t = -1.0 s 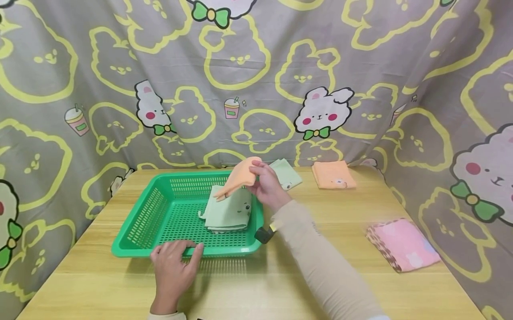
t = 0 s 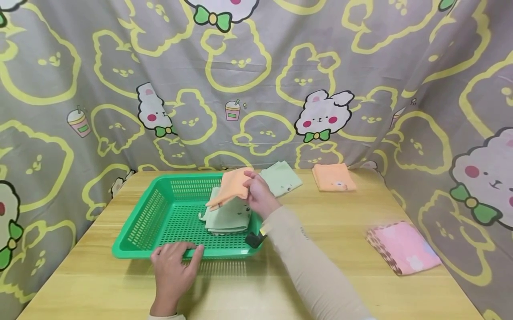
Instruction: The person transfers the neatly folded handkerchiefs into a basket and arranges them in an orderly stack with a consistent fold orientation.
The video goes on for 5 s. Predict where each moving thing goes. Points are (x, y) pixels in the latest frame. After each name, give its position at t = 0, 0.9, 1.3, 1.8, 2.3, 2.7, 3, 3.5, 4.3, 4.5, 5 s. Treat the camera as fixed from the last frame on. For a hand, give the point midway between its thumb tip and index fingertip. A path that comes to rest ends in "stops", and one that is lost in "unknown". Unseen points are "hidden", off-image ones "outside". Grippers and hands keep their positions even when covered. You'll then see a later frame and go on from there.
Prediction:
folded orange handkerchief: (231, 188) (226, 190) (224, 198) (226, 204) (226, 208) (227, 208) stops
right hand: (243, 179) (235, 180) (231, 187) (230, 189) (228, 190) (226, 191) (227, 190) (230, 185) (234, 184) (238, 182) (245, 182)

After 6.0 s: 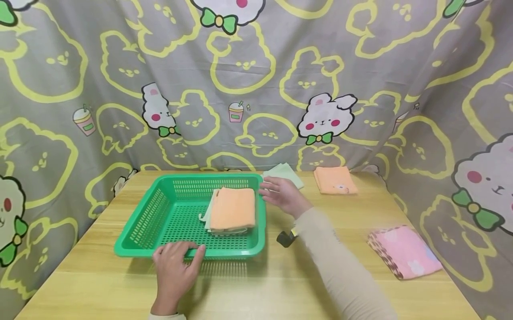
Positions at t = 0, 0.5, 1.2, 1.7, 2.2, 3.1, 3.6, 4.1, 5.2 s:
right hand: (267, 180) (287, 184) (311, 192) (323, 193) (327, 191) (326, 199) stops

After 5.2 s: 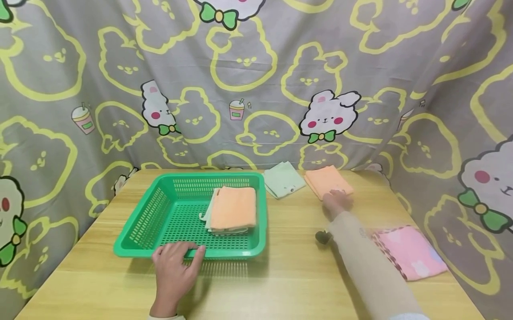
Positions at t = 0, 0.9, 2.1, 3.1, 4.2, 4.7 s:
right hand: (331, 197) (331, 196) (341, 195) (340, 190) (339, 179) (337, 176)

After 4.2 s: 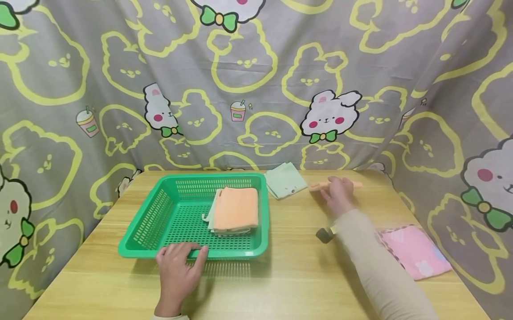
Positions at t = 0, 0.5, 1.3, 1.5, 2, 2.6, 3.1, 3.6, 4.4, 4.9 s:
folded orange handkerchief with bear face: (330, 185) (330, 182) (325, 180) (323, 179) (321, 179) (320, 177) (317, 175) (314, 173) (307, 172) (300, 171)
right hand: (340, 179) (338, 176) (332, 173) (331, 173) (330, 171) (327, 172) (326, 169) (323, 167) (317, 165) (310, 163)

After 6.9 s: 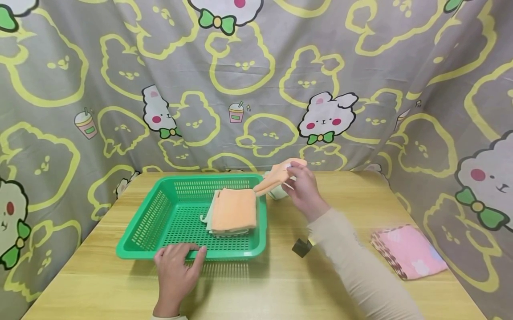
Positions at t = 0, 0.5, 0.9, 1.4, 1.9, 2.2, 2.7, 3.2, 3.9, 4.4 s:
folded orange handkerchief with bear face: (279, 174) (276, 175) (275, 174) (272, 174) (269, 174) (267, 175) (264, 175) (259, 178) (252, 180) (245, 183)
right hand: (288, 165) (285, 166) (283, 165) (281, 165) (277, 165) (275, 166) (271, 167) (269, 169) (263, 171) (260, 173)

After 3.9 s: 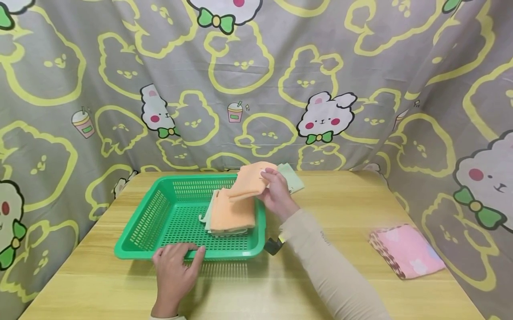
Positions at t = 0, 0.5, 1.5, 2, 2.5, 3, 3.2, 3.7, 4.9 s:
folded orange handkerchief with bear face: (251, 180) (244, 183) (234, 191) (230, 195) (228, 199) (229, 203) (227, 198) (226, 202) (228, 205)
right hand: (262, 171) (259, 172) (246, 184) (241, 188) (235, 191) (237, 187) (230, 181) (230, 185) (235, 185)

